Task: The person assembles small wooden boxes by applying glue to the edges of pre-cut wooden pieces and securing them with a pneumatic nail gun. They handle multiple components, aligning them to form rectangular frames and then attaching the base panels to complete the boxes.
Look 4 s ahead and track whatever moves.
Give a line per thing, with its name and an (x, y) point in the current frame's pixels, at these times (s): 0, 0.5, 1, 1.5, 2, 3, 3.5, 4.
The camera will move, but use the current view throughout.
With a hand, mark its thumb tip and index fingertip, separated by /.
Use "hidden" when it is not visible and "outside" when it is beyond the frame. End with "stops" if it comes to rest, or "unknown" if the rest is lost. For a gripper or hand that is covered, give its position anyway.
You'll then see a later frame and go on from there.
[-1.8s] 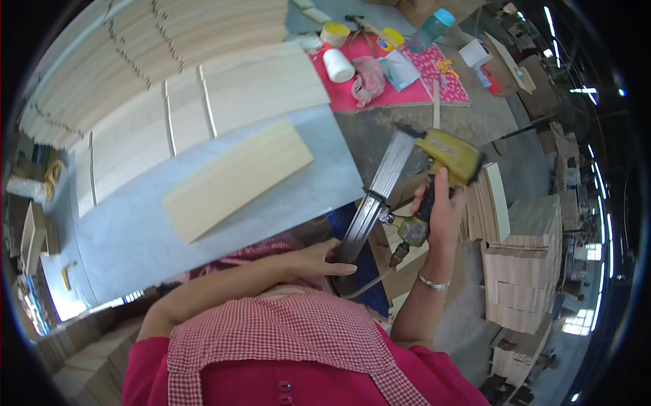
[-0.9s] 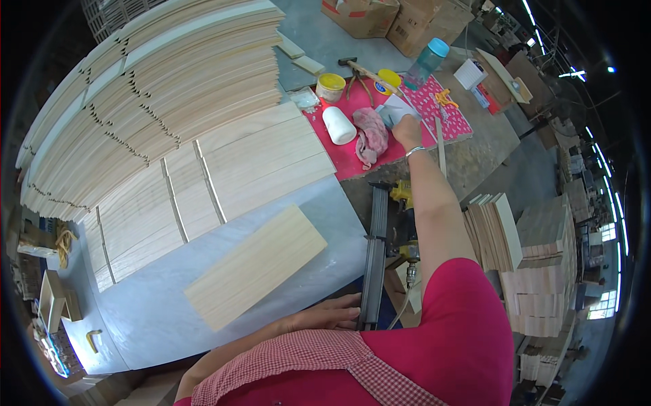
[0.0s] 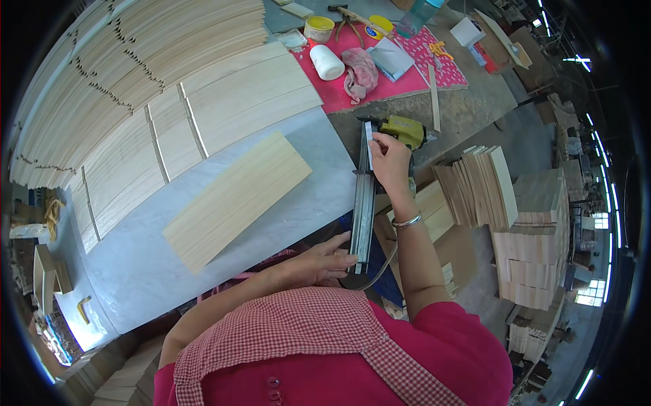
yellow pneumatic nail gun: (392, 157) (398, 155) (392, 155) (417, 155) (336, 196) (318, 221) (320, 215) (305, 213)
left hand: (354, 257)/(350, 237) (357, 263)/(349, 236) (351, 275)/(344, 253) (335, 257)/(332, 233) (227, 244)/(200, 216) (220, 244)/(198, 218) stops
right hand: (371, 143)/(373, 135) (363, 146)/(366, 138) (392, 152)/(394, 156) (408, 175)/(431, 152) (330, 223)/(340, 203) (308, 245)/(318, 227) (309, 244)/(322, 228) (300, 238)/(306, 213)

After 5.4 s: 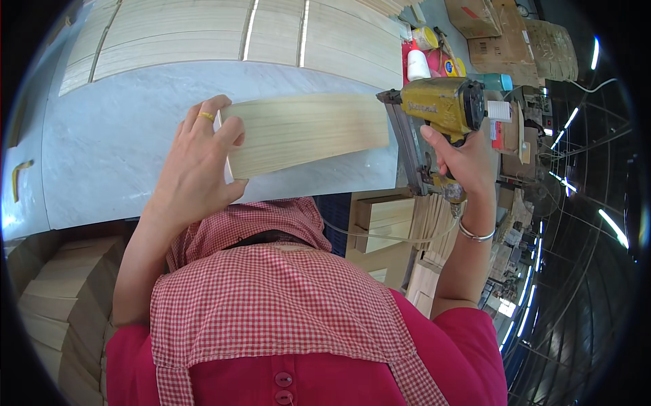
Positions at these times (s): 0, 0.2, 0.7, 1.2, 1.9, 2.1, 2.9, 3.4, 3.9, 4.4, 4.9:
yellow pneumatic nail gun: (432, 122) (417, 125) (401, 111) (399, 111) (280, 118) (281, 110) (326, 190) (328, 198) (285, 168) (279, 158) (465, 141)
wooden box with base panel: (303, 132) (302, 132) (300, 130) (297, 132) (285, 130) (283, 131) (298, 126) (301, 124) (286, 118) (284, 118) (194, 109)
left hand: (232, 172)/(231, 140) (246, 169)/(244, 139) (248, 168)/(242, 146) (248, 168)/(244, 134) (257, 143)/(214, 97) (258, 144)/(216, 99) (257, 174)/(233, 98) (257, 166)/(236, 97) (255, 168)/(232, 98) (255, 169)/(231, 98) (118, 195)/(170, 176)
right hand: (422, 127)/(434, 132) (406, 139)/(417, 139) (388, 125)/(401, 127) (388, 125)/(400, 130) (314, 133)/(328, 115) (313, 131)/(328, 118) (330, 212)/(349, 182) (322, 218)/(340, 206) (298, 183)/(324, 179) (308, 177)/(326, 156) (442, 156)/(452, 146)

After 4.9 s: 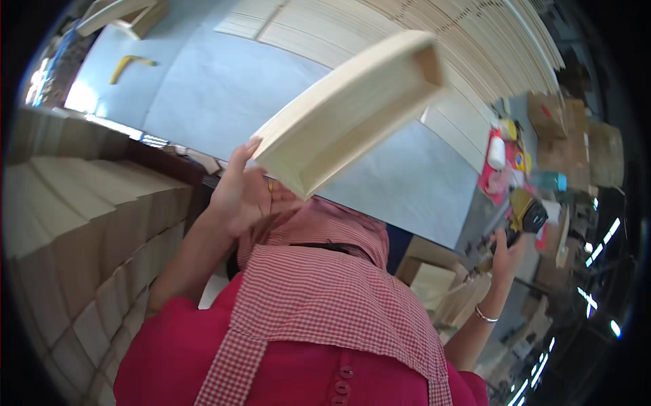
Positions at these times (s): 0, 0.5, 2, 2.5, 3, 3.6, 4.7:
yellow pneumatic nail gun: (522, 216) (484, 208) hidden hidden (488, 222) stops
wooden box with base panel: (348, 114) (257, 117) hidden hidden hidden hidden hidden
grooved wooden strip folding into a frame: (374, 84) (374, 84) (374, 84) (374, 84) (374, 84) (366, 88) (379, 130)
left hand: (256, 138)/(297, 155) (205, 201)/(198, 197) unknown
right hand: (500, 228)/(509, 223) (482, 222)/(492, 218) (388, 159)/(392, 153) (386, 167)/(392, 159) (433, 147)/(447, 130) (449, 166)/(455, 152) (378, 160)/(391, 149)

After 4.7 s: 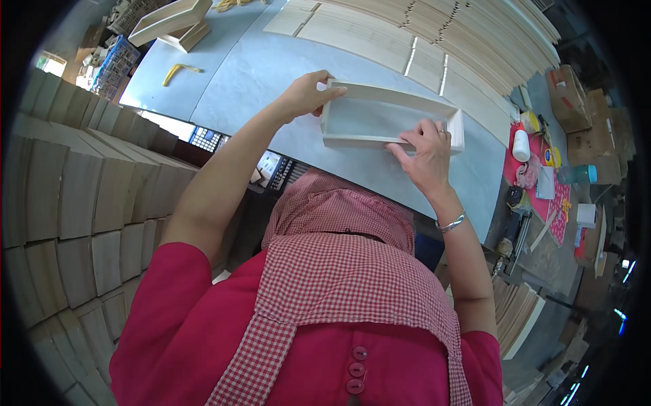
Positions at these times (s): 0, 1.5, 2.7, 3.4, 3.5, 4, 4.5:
yellow pneumatic nail gun: (517, 213) (517, 213) (526, 219) (447, 201) stops
grooved wooden strip folding into a frame: (392, 117) (384, 114) (425, 103) (437, 101) (438, 102) (434, 106) (428, 94)
left hand: (344, 90)/(333, 89) (331, 146)/(348, 103) (384, 137)/(380, 81) (386, 144)/(382, 85) (387, 145)/(382, 85) (387, 147)/(383, 89) (389, 118)/(371, 91)
right hand: (395, 147)/(406, 135) (344, 146)/(331, 134) (510, 218)/(515, 222) (410, 216)/(415, 205) stops

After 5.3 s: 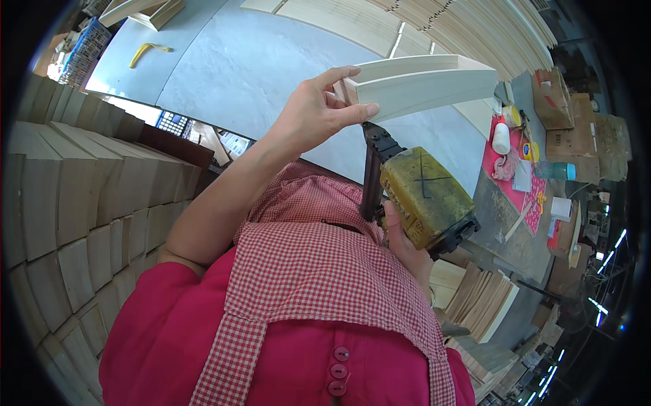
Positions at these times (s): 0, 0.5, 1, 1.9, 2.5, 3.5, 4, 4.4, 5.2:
yellow pneumatic nail gun: (419, 195) (520, 193) (599, 107) (586, 103) (525, 183) (504, 203) (496, 210) stops
grooved wooden strip folding into a frame: (417, 85) (401, 59) (443, 78) (452, 86) (413, 74) (366, 115) (358, 120) (357, 121) (364, 105)
left hand: (375, 111)/(351, 78) (381, 60)/outside (476, 77)/(457, 24) (480, 80)/(468, 27) (378, 75)/outside (365, 172)/(387, 154) (368, 174)/(386, 158) (370, 176)/(382, 162) (350, 105)/(367, 78)
right hand: (379, 215)/(398, 196) (479, 209)/(495, 191) (577, 131)/(584, 99) (569, 132)/(580, 106) (517, 201)/(533, 184) (497, 125)/(506, 125) (419, 102)/(424, 91) (411, 119)/(416, 107) (396, 102)/(403, 96)

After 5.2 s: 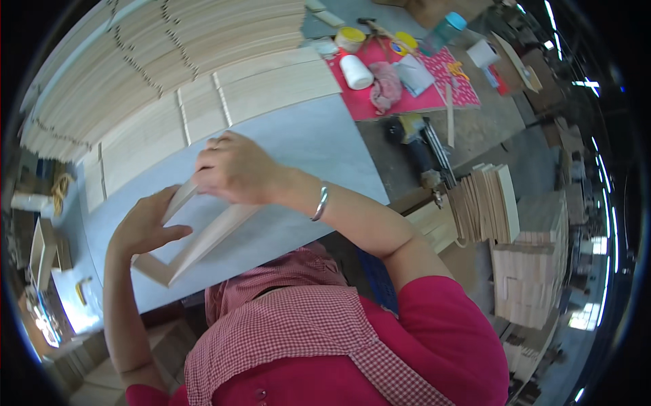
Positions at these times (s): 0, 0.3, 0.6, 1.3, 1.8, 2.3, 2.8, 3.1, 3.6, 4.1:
grooved wooden strip folding into a frame: (193, 223) (176, 179) (109, 183) (116, 185) (138, 186) (166, 167) (176, 171) (177, 170) (174, 172) (180, 179)
pliers with brownish handles: (378, 41) (378, 41) (378, 41) (385, 42) (368, 206) (258, 257) (212, 245) (208, 246) (209, 237) (215, 256)
left hand: (187, 234)/(182, 191) (156, 192)/(151, 179) (103, 204)/(100, 198) (118, 203)/(110, 203) (135, 200)/(124, 209) (175, 173)/(147, 177) (181, 168)/(152, 172) (182, 169)/(152, 172) (178, 172)/(151, 178) (182, 181)/(155, 186)
right hand: (207, 194)/(206, 184) (298, 96)/(305, 79) (374, 63)/(380, 61) (389, 50)/(402, 46) (362, 215)/(366, 215) (280, 275)/(278, 249) (246, 237)/(221, 221) (232, 232)/(221, 223) (237, 226)/(216, 214) (232, 263)/(233, 240)

